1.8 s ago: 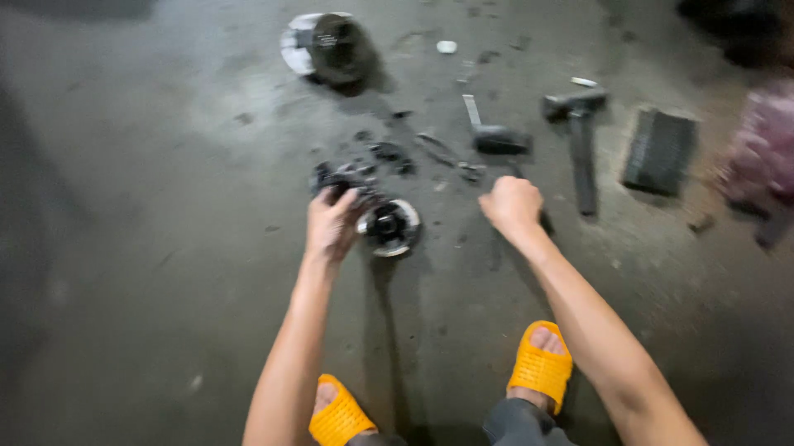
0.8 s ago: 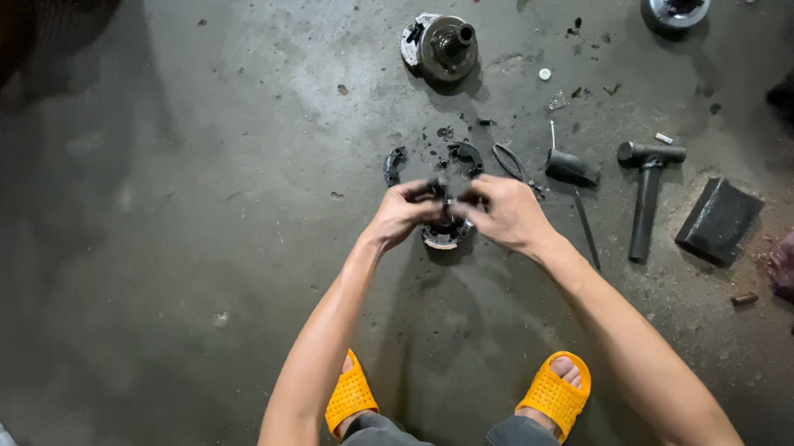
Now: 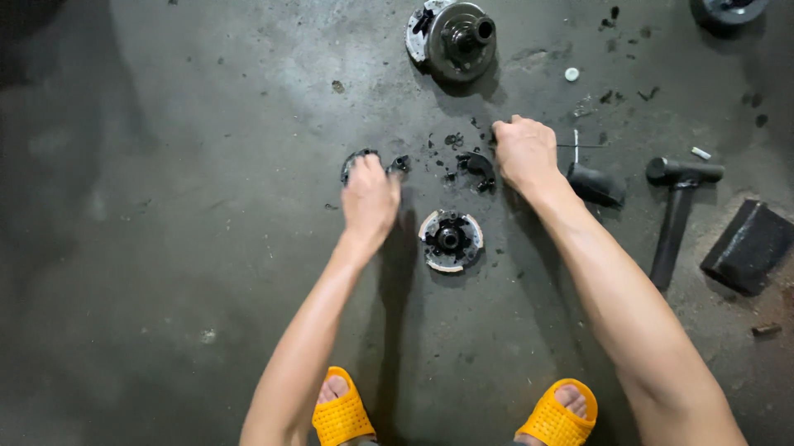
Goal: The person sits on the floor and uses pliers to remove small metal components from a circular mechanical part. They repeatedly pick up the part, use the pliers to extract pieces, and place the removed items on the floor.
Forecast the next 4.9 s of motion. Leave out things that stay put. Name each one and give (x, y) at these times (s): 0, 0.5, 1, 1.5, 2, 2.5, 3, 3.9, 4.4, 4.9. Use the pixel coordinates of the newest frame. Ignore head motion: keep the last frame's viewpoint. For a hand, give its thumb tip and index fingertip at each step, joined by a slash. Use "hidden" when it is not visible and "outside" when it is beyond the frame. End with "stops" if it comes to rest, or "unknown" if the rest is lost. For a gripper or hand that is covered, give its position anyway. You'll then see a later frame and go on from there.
curved black clutch shoe: (392, 165) (415, 163) (418, 169) (344, 150) (357, 154) (358, 161) stops
curved black clutch shoe: (479, 167) (479, 167) (479, 167) (479, 167) (479, 167) (483, 158) (473, 154) (442, 142) (456, 154) (436, 163)
thin metal rod: (552, 145) (527, 172) (506, 199) (551, 192) (534, 184) (514, 174) (524, 172) (519, 177) (521, 180) (513, 184)
left hand: (395, 177)/(377, 162) (416, 167)/(415, 158) (430, 177)/(420, 169) (352, 158)/(338, 148) (357, 160)/(351, 153) (419, 172)/(423, 148) (468, 181)/(466, 167) (444, 161)/(438, 146) (453, 171)/(448, 158) (436, 179)/(431, 167)
right hand: (499, 140)/(501, 137) (489, 168)/(488, 158) (474, 192)/(468, 185) (521, 185)/(517, 175) (498, 177)/(505, 170) (480, 167)/(496, 157) (464, 165)/(481, 129) (489, 164)/(486, 154) (482, 172)/(479, 159) (472, 168)/(483, 167)

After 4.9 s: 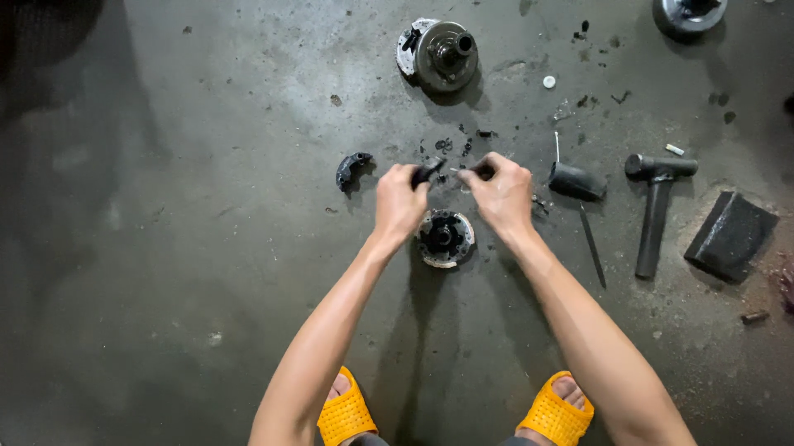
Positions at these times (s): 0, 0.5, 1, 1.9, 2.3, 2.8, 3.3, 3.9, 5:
curved black clutch shoe: (355, 166) (355, 166) (355, 166) (355, 166) (355, 166) (355, 166) hidden hidden (427, 208)
curved black clutch shoe: (347, 171) (347, 171) (347, 171) (347, 171) (347, 171) (347, 171) hidden hidden (425, 212)
curved black clutch shoe: (427, 171) (404, 154) (428, 163) (405, 173) (411, 178) (427, 201) (346, 169) (352, 172) (435, 203)
thin metal rod: (499, 187) (499, 180) (484, 197) (504, 172) (490, 192) (494, 212) (515, 194) (516, 214) (516, 214)
left hand: (428, 187)/(423, 175) (410, 165)/(408, 160) (437, 173)/(432, 161) (417, 180)/(411, 169) (424, 186)/(418, 170) (439, 214)/(433, 188) (367, 183)/(356, 169) (369, 187)/(344, 172) (384, 207)/(385, 177)
right hand: (461, 174)/(472, 173) (466, 174)/(465, 167) (454, 182)/(458, 181) (476, 173)/(467, 165) (449, 190)/(449, 186) (439, 226)/(463, 222) (487, 185)/(492, 176) (496, 180)/(495, 172) (429, 219)/(429, 210)

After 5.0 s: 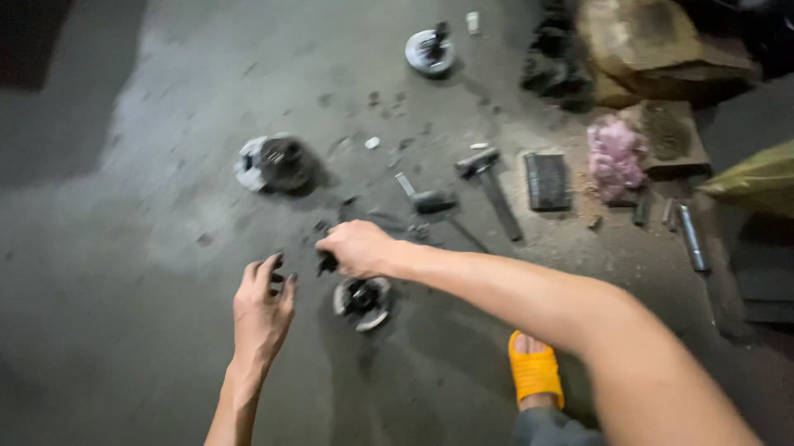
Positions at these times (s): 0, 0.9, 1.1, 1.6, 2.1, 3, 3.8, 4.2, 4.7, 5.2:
round clutch assembly: (362, 301) (362, 301) (362, 301) (362, 301) (358, 258) stops
curved black clutch shoe: (328, 258) (578, 69) (592, 62) hidden hidden hidden hidden hidden hidden hidden
curved black clutch shoe: (325, 264) (577, 74) (591, 68) hidden hidden hidden hidden hidden hidden hidden
curved black clutch shoe: (329, 251) (575, 72) (588, 64) hidden hidden hidden hidden hidden hidden hidden
left hand: (292, 279)/(277, 254) (431, 183)/(424, 159) (418, 193)/(410, 168) (320, 236)/(307, 225) (374, 282)/(330, 246) (380, 281)/(329, 250) (378, 277)/(327, 247) (377, 276)/(327, 246) (380, 273)/(330, 245) (382, 272)/(321, 241)
right hand: (341, 262)/(335, 255) (573, 61)/(584, 61) (592, 51)/(602, 49) (539, 87)/(534, 81) (365, 243)/(367, 226) (367, 190)/(359, 184) (364, 239)/(358, 230) (370, 238)/(366, 228) (380, 224)/(363, 207) (373, 217)/(370, 199)

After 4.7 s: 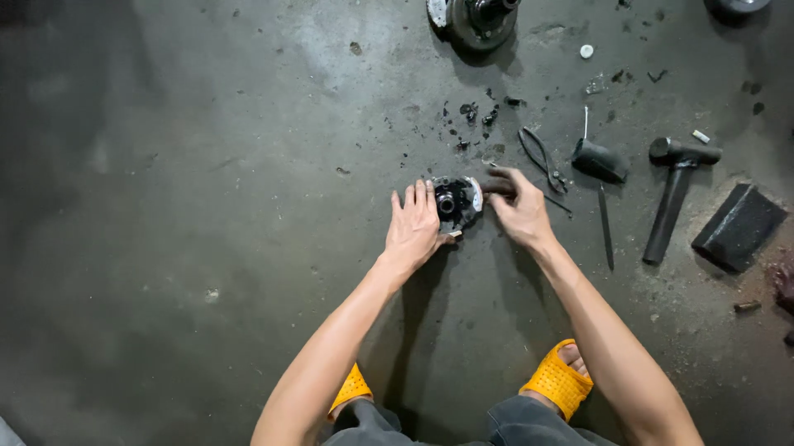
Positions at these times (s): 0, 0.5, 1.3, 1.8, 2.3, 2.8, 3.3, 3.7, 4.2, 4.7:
round clutch assembly: (449, 206) (455, 213) (462, 213) (468, 222) (485, 239) (431, 199) (443, 206) (448, 200) (437, 198) (436, 192)
left hand: (450, 240)/(428, 183) (464, 247)/(434, 180) (477, 254)/(456, 180) (489, 254)/(464, 187) (504, 286)/(486, 201) (438, 232)/(465, 194) (443, 233)/(425, 180) (451, 234)/(428, 178) (441, 231)/(415, 174) (440, 227)/(417, 168)
right hand: (489, 200)/(486, 172) (488, 189)/(496, 169) (467, 233)/(467, 186) (471, 239)/(476, 187) (474, 290)/(495, 199) (483, 211)/(499, 180) (454, 194)/(476, 181) (487, 194)/(512, 190) (496, 126)/(486, 115) (471, 176)/(474, 167)

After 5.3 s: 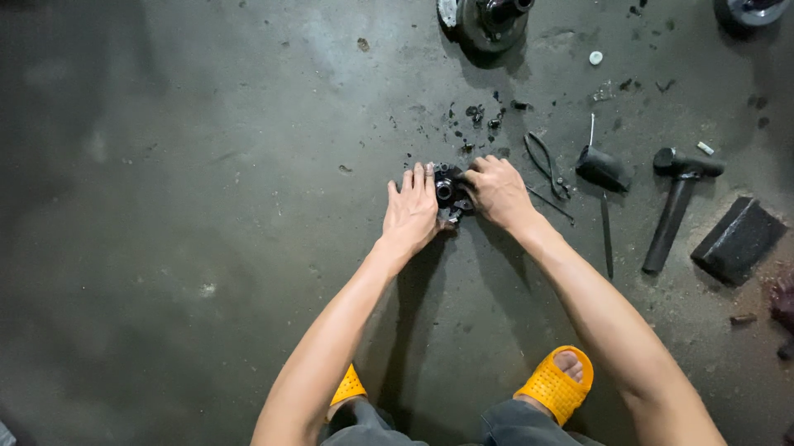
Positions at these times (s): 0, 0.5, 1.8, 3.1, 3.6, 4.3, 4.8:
round clutch assembly: (447, 193) (449, 197) (479, 217) (478, 224) (436, 202) (434, 199) (430, 203)
flat pointed metal file: (607, 235) (607, 235) (607, 235) (607, 235) (566, 225) (506, 210) (490, 201)
left hand: (445, 227)/(428, 166) (449, 231)/(428, 170) (489, 261)/(479, 174) (488, 264)/(479, 181) (425, 236)/(453, 175) (429, 231)/(422, 170) (432, 214)/(420, 176)
right hand: (463, 186)/(471, 182) (491, 195)/(487, 166) (475, 252)/(487, 173) (473, 264)/(487, 175) (583, 178)/(590, 176) (511, 218)/(504, 206) (424, 180)/(429, 179)

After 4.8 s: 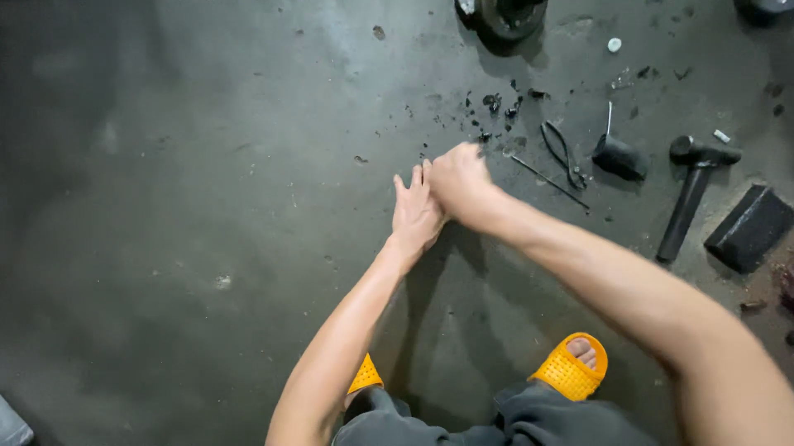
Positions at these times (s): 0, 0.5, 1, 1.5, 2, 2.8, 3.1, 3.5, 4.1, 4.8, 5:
round clutch assembly: (447, 198) (454, 189) (456, 188) (456, 189) (456, 194) (429, 188) (432, 189) (436, 189) (502, 209) (498, 213) (500, 216)
flat pointed metal file: (511, 195) (495, 187) (499, 180) (531, 260) stops
left hand: (449, 209)/(437, 172) (441, 198)/(433, 164) (439, 192)/(436, 165) (454, 211)/(435, 167) (440, 199)/(437, 169) (428, 217)/(408, 165) (431, 220)/(410, 167) (434, 217)/(420, 158) (515, 255)/(485, 164) (515, 253)/(501, 180) (518, 258)/(505, 184)
right hand: (443, 175)/(447, 174) (505, 191)/(500, 188) (506, 170)/(505, 170) (518, 211)/(519, 209) (476, 185)/(478, 180) (499, 243)/(507, 198) (516, 176)/(518, 159) (462, 191)/(460, 172) (508, 226)/(500, 172) (495, 239)/(503, 185) (496, 247)/(504, 191)

